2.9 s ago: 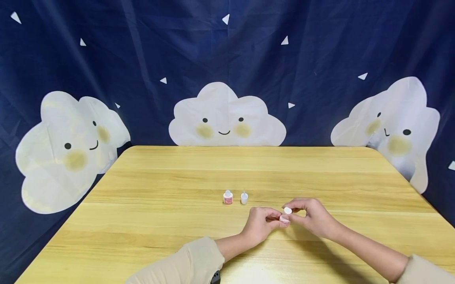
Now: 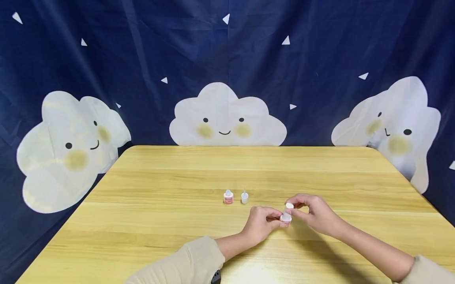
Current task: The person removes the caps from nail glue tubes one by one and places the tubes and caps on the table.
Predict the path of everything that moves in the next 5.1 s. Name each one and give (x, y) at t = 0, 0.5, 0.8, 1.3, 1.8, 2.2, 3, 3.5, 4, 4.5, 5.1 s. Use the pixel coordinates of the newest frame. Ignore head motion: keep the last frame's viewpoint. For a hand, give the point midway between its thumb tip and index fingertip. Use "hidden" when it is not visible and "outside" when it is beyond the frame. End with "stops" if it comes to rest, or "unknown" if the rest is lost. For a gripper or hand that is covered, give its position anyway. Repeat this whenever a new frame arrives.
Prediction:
white nail glue brush cap: (289, 207) (289, 206) (290, 207) (290, 208) (294, 208) (296, 209) (298, 210) (302, 211) (305, 210) (307, 212) (304, 215)
right hand: (286, 212) (286, 210) (287, 210) (286, 214) (289, 215) (292, 214) (295, 218) (301, 218) (302, 216) (302, 217) (299, 219)

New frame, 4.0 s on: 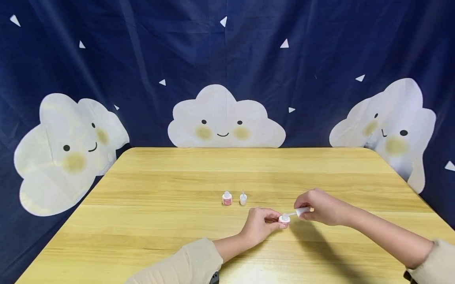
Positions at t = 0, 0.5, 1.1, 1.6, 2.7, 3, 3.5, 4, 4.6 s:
white nail glue brush cap: (303, 211) (305, 213) (302, 215) (302, 219) (303, 222) stops
left hand: (285, 224) (286, 225) (285, 225) (285, 225) (285, 224) (285, 225) (285, 224) (284, 224) (272, 211)
right hand: (300, 217) (300, 218) (297, 220) (299, 222) (302, 225) (302, 225) (302, 226) (306, 227) (311, 216)

